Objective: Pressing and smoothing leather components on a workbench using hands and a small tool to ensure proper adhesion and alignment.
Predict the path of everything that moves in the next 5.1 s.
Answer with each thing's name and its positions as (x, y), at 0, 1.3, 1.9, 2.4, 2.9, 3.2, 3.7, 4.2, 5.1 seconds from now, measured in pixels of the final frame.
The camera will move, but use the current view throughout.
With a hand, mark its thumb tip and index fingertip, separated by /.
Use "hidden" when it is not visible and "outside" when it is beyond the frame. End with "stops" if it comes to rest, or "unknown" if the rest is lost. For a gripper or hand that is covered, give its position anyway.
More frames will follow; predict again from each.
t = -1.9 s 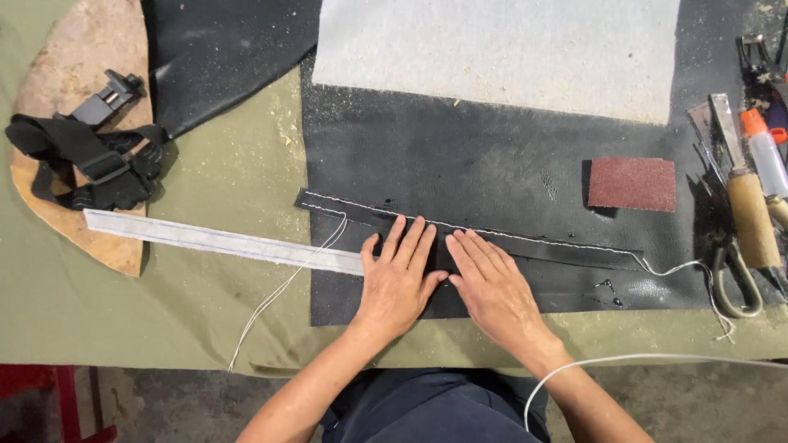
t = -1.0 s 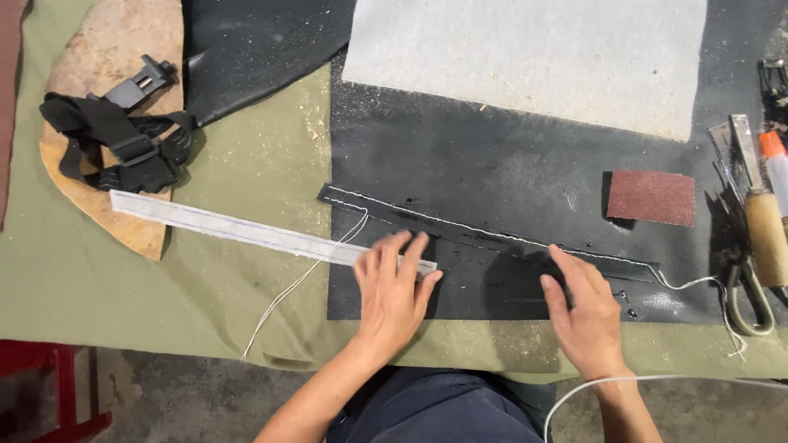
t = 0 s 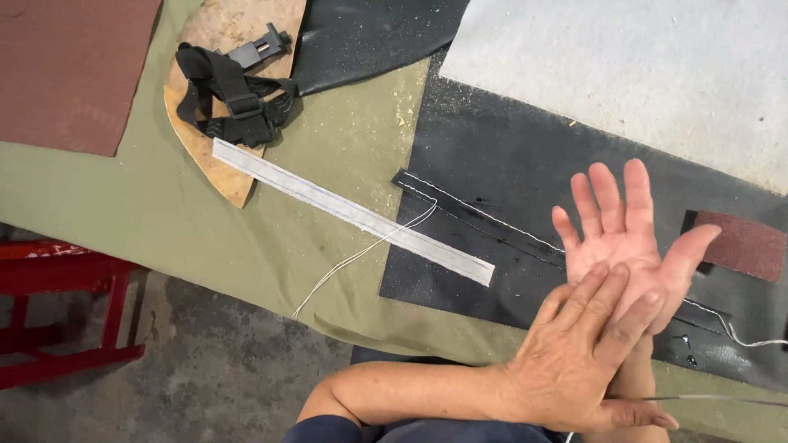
left hand: (667, 429)/(651, 295) (591, 399)/(581, 286) (499, 258)/(491, 211) (507, 268)/(498, 217) (575, 303)/(579, 246) (585, 310)/(590, 261) (584, 308)/(589, 262) (579, 310)/(584, 265) (661, 389)/(652, 289)
right hand: (712, 238)/(631, 164) (625, 245)/(560, 185) (494, 268)/(504, 229) (576, 300)/(582, 272) (589, 304)/(615, 274) (624, 311)/(648, 286) (656, 323)/(672, 299) (687, 332)/(695, 308) (672, 256)/(577, 224)

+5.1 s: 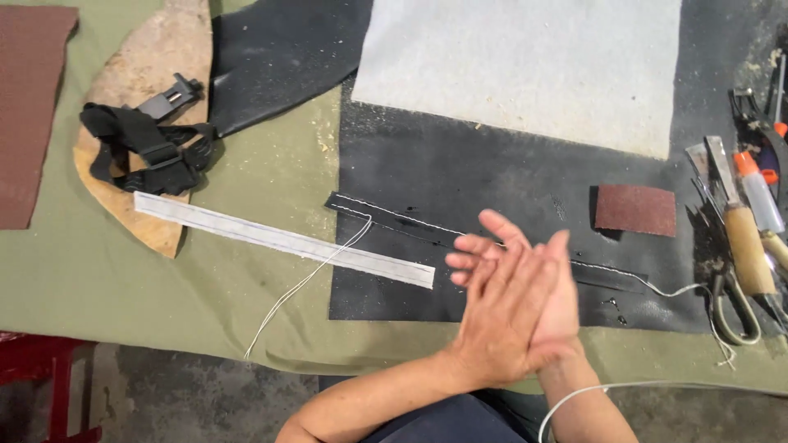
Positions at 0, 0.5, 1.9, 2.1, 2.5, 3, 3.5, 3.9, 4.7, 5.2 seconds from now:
black leather strip with white stitching: (451, 240) (451, 240) (451, 240) (451, 240) (451, 240) (450, 243) (411, 266) (434, 279) (381, 258) (393, 278)
left hand: (570, 352)/(551, 263) (409, 243)/(403, 243) (372, 236)/(361, 192) (321, 214)/(315, 185) (300, 204)/(307, 189) (324, 203)/(303, 178) (337, 218)/(305, 198) (354, 213)/(329, 192) (397, 232)/(381, 212) (334, 234)/(317, 215)
right hand: (563, 231)/(484, 218) (423, 236)/(409, 221) (413, 244)/(392, 225) (412, 243)/(392, 223) (409, 242)/(390, 224) (373, 234)/(371, 203) (378, 233)/(377, 227) (387, 233)/(393, 240) (426, 252)/(428, 261) (477, 280)/(478, 289)

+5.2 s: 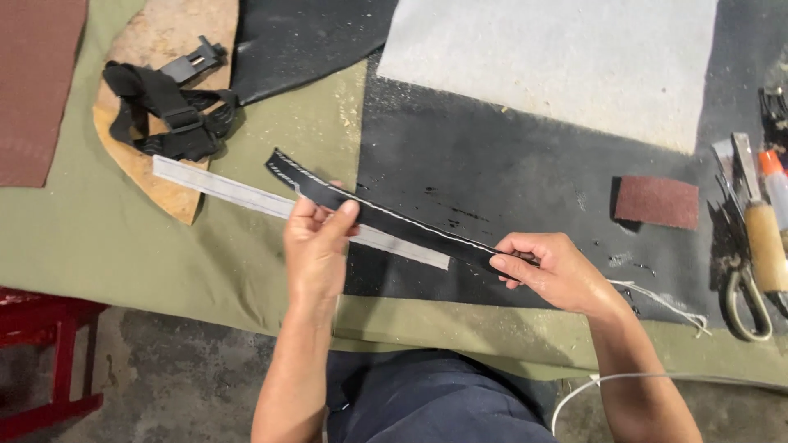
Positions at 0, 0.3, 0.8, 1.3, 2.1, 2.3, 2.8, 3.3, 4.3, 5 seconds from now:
black leather strip with white stitching: (431, 241) (413, 240) (415, 235) (419, 223) (418, 211) (415, 209) (417, 199) (415, 204) (420, 224) (430, 217)
left hand: (355, 206)/(339, 186) (324, 201)/(307, 183) (420, 260)/(430, 257) (440, 233)/(439, 229) (504, 255)/(494, 234) (500, 249)/(492, 229) (499, 240)/(492, 220) (514, 251)/(505, 228) (531, 282)/(522, 257) (531, 321)/(534, 301)
right hand: (496, 261)/(495, 271) (497, 271)/(495, 280) (471, 264)/(468, 270) (509, 273)/(505, 278) (523, 275)/(519, 279) (549, 279)/(541, 286) (681, 333)/(667, 338) (706, 372)/(697, 370) (673, 383)/(654, 388) outside

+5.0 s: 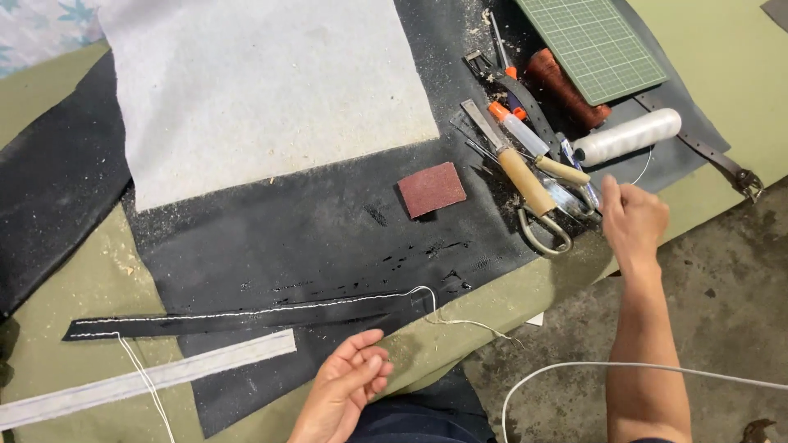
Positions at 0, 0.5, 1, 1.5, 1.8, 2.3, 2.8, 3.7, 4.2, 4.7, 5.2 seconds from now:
black leather strip with white stitching: (244, 320) (244, 320) (244, 320) (244, 320) (244, 320) (204, 334) (202, 362) (229, 365) (194, 288) (291, 242) (303, 307)
wooden-handled awl: (559, 170) (559, 170) (542, 162) (462, 212) (405, 248) (197, 294) (151, 284) (170, 268) (180, 127) (422, 148) (455, 242)
blue and white pen: (579, 170) (573, 157) (554, 164) stops
left hand: (379, 360)/(381, 335) (361, 342)/(368, 328) (347, 356)/(350, 345) (220, 365)/(211, 353) (124, 366)/(83, 364) (76, 339)/(13, 342) (82, 359)/(10, 341) (171, 354)/(107, 302) (210, 365)/(232, 319) (182, 397)/(202, 386) (115, 428)/(129, 413)
right hand: (613, 179)/(614, 220) (588, 178)/(588, 165) (540, 159)/(547, 165) (536, 186)/(541, 173) (370, 260)/(372, 262) (159, 328)/(158, 315) (100, 321)/(113, 327) (107, 314)/(125, 298) (76, 137)/(129, 126) (381, 100)/(402, 112) (425, 238)/(438, 252)

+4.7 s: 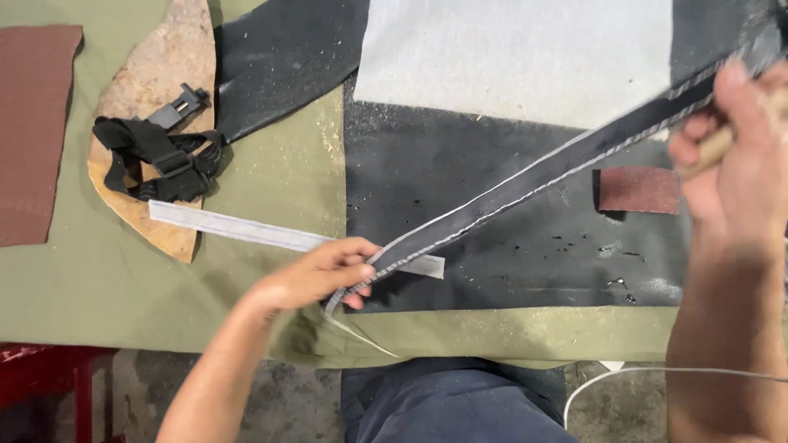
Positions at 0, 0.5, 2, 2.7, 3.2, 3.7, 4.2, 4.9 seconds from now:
black leather strip with white stitching: (536, 178) (470, 245) (469, 254) (454, 261) (448, 255) stops
wooden-handled awl: (726, 138) (636, 251) (623, 270) (629, 273) (681, 297) (609, 269) (533, 284) (503, 318)
left hand: (374, 271)/(385, 270) (292, 270)/(300, 264) (306, 270)/(308, 257) (246, 145)/(225, 102) (519, 255)/(531, 290) (540, 241)/(587, 238) (519, 233)/(554, 243) (488, 254)/(518, 258)
right hand: (729, 69)/(752, 90) (611, 234)/(621, 253) (600, 253)/(626, 260) (616, 257)/(631, 249) (649, 279)/(644, 291) (587, 254)/(573, 256) (547, 302)/(548, 268) (587, 323)/(619, 272)

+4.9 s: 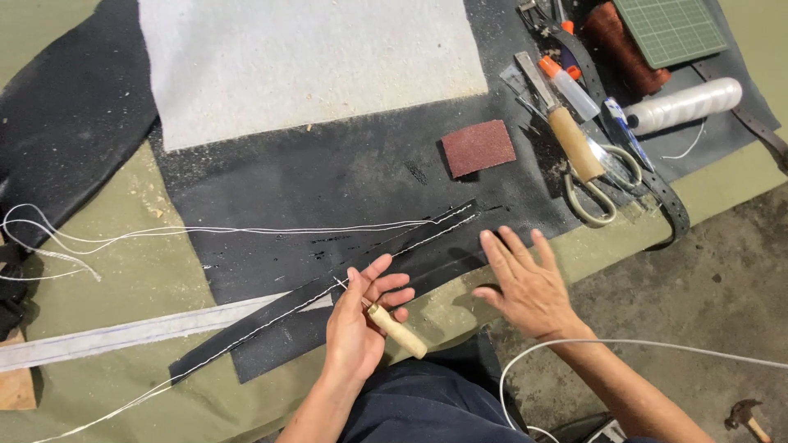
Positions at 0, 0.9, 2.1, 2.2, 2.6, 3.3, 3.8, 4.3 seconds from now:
wooden-handled awl: (390, 326) (388, 337) (371, 347) (373, 348) (365, 352) (366, 354) (359, 359) (359, 354)
left hand: (352, 271)/(389, 259) (355, 278)/(394, 270) (336, 291)/(375, 280) (339, 291)/(376, 281) (328, 297)/(367, 285) (329, 299)/(367, 286) (320, 305)/(358, 290) (321, 301)/(358, 286)
right hand: (473, 294)/(483, 236) (615, 247)/(607, 249) (657, 272)/(658, 248) (620, 250)/(618, 237) (505, 226)/(506, 198) (491, 200)/(527, 197) (528, 222)/(533, 242) (534, 281)/(537, 257)

